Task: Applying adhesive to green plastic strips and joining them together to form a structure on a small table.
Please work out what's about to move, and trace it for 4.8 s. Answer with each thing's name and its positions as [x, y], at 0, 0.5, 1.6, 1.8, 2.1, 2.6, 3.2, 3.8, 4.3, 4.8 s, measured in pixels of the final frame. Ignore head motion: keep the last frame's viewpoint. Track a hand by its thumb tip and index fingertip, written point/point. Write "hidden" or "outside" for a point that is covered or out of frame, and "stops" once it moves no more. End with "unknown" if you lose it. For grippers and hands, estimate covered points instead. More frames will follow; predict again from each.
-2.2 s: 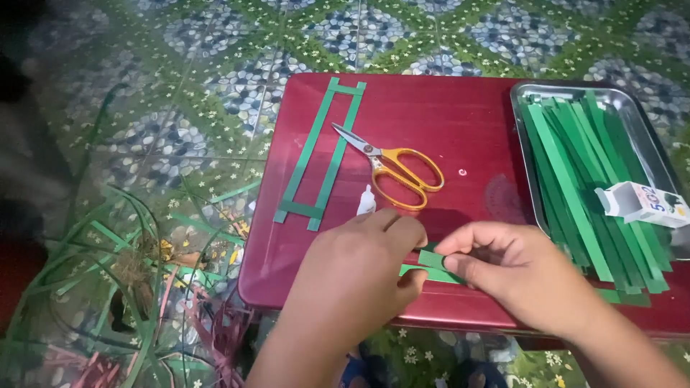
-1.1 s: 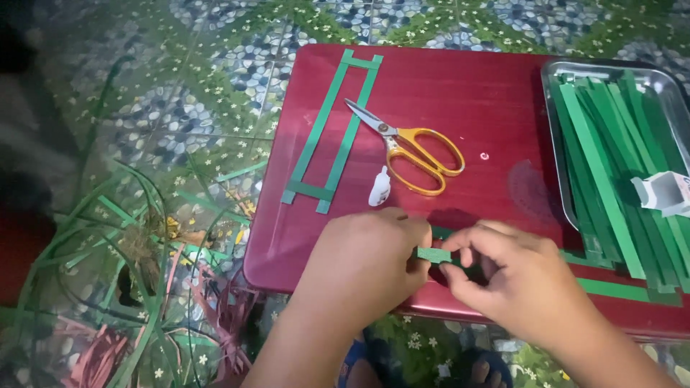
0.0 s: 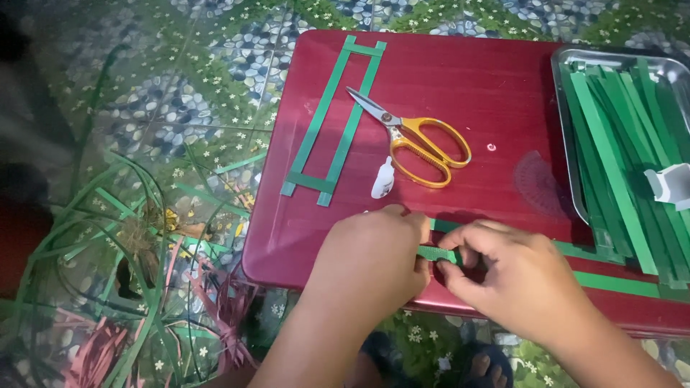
left hand: [416, 262]/[409, 247] [413, 258]/[407, 248] [397, 245]/[403, 259] [414, 237]/[402, 251] [421, 241]/[414, 245] [423, 242]/[414, 250] [422, 242]/[412, 249] [420, 245]/[412, 255] [422, 245]/[413, 255] [411, 245]/[413, 256]
right hand: [449, 270]/[447, 253] [446, 270]/[444, 251] [455, 261]/[446, 251] [451, 258]/[447, 252] [448, 255]/[446, 249] [447, 257]/[444, 250] [449, 256]/[447, 254] [448, 256]/[449, 255] [466, 249]/[447, 242] [461, 259]/[440, 257]

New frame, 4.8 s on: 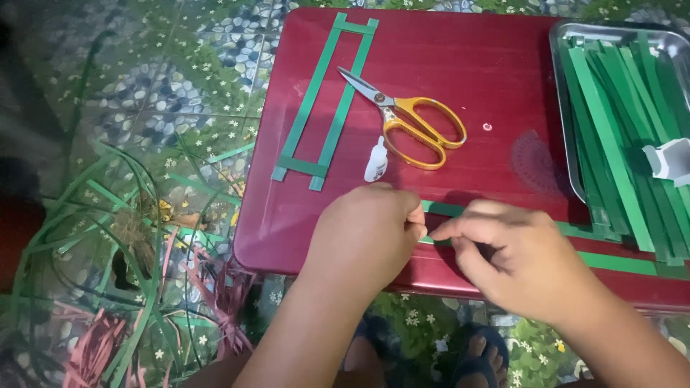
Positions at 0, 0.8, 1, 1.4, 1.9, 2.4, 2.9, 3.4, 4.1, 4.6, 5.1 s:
white glue cap: hidden hidden hidden [357, 197] [357, 197] [357, 197] [357, 197] [357, 197] [355, 153] [364, 113] [383, 124]
left hand: [406, 227]/[408, 238] [405, 218]/[403, 231] [396, 227]/[406, 237] [398, 256]/[396, 261] [404, 267]/[402, 259] [397, 265]/[403, 266] [403, 264]/[408, 256] [363, 205]/[344, 184] [357, 160]/[346, 161] [362, 125]/[367, 122] [390, 133]/[381, 125]
right hand: [456, 239]/[434, 238] [456, 249]/[438, 243] [459, 253]/[438, 240] [465, 261]/[443, 240] [465, 263]/[442, 240] [469, 267]/[449, 244] [462, 270]/[446, 243] stops

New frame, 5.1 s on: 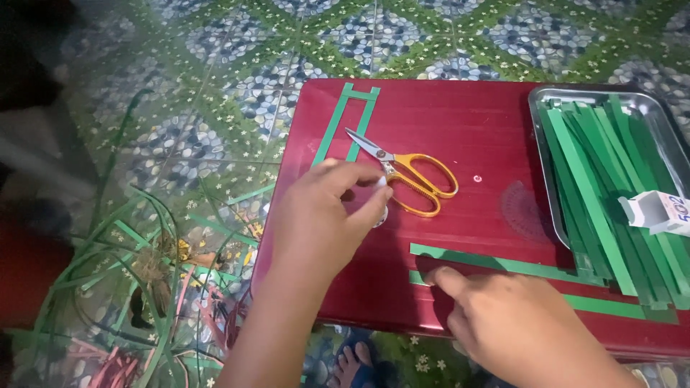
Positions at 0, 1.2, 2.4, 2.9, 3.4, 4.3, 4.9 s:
white glue cap: [381, 182] [383, 196] [389, 197] stops
left hand: [386, 190]/[379, 183] [389, 205]/[378, 195] [397, 200]/[388, 202] [398, 214]/[380, 207] [393, 212]/[375, 214] [391, 219]/[375, 215] [390, 305]/[394, 296]

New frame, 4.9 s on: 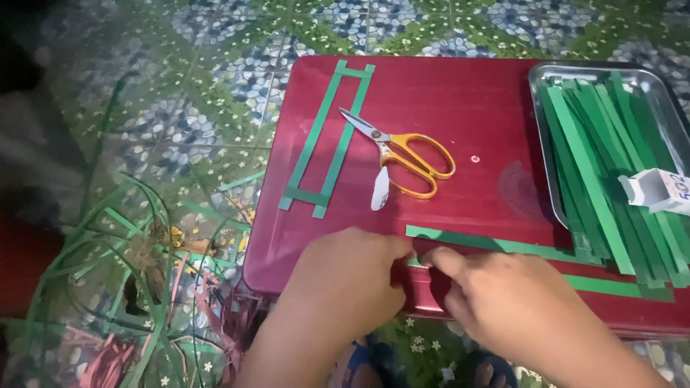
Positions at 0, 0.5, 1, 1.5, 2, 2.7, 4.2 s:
left hand: [385, 286]/[389, 278] [391, 258]/[399, 259] [398, 248]/[402, 255] [404, 250]/[405, 248] [397, 253]/[407, 261] [403, 246]/[393, 258] [384, 283]/[398, 294]
right hand: [461, 295]/[447, 269] [463, 289]/[435, 263] [468, 286]/[433, 269] [466, 286]/[436, 263] [460, 283]/[436, 264] [458, 290]/[450, 269] [455, 288]/[432, 267]

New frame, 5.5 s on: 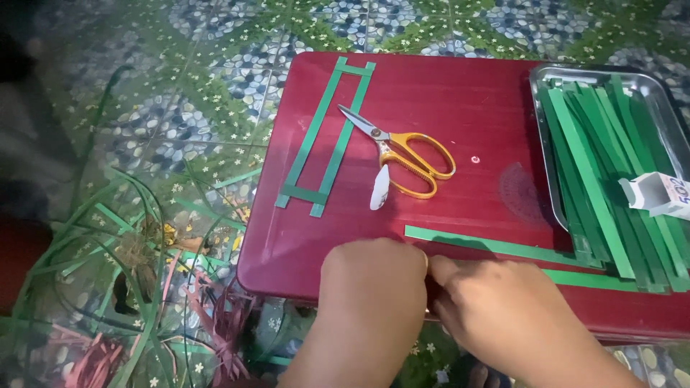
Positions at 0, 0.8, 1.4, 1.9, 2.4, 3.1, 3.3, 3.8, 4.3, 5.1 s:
yellow-handled scissors: [399, 150] [399, 150] [399, 150] [399, 150] [398, 147] [515, 141] [514, 167] [478, 202] [483, 212] [483, 227]
long green plastic strip: [556, 277] [555, 277] [557, 278] [577, 279] [522, 275] [538, 276] [523, 272] [470, 270] [440, 268] hidden
left hand: [391, 298]/[403, 300] [395, 289]/[405, 289] [398, 278]/[409, 289] [392, 293]/[405, 296] [393, 279]/[404, 288] [388, 284]/[399, 287] [385, 286]/[400, 294] [388, 292]/[401, 287] [388, 292]/[396, 288] [392, 281]/[405, 291]
right hand: [445, 294]/[445, 285] [444, 294]/[444, 282] [447, 295]/[449, 288] [458, 291]/[455, 285] [396, 158]/[424, 161] [595, 178]/[543, 230] [492, 228]/[484, 208] [457, 244]/[451, 231] [446, 236]/[456, 228] [443, 245]/[438, 238]

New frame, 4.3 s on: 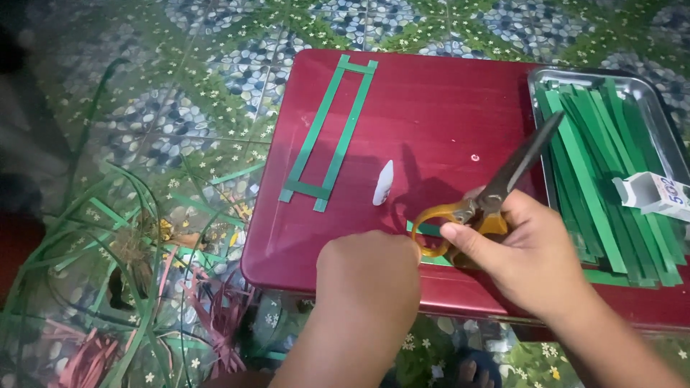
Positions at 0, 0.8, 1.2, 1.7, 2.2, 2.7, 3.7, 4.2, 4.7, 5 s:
yellow-handled scissors: [483, 207] [482, 221] [478, 227] [466, 217] [449, 217] [430, 215] [387, 219] [373, 222] [368, 224] [415, 221]
left hand: [389, 284]/[397, 280] [394, 272]/[406, 283] [437, 244]/[436, 221] [475, 236]/[468, 190] [450, 200]/[465, 206] [427, 192]/[442, 192] [375, 174]/[386, 207] [281, 153]/[297, 140] [190, 142]/[198, 126] [196, 148]/[204, 121]
right hand: [447, 229]/[456, 223] [444, 238]/[439, 231] [443, 250]/[437, 241] [436, 254]/[441, 251] [437, 249]/[463, 250] [423, 246]/[437, 248] [402, 246]/[399, 243] [395, 248]/[386, 247] [395, 251]/[390, 251] [416, 254]/[414, 240]

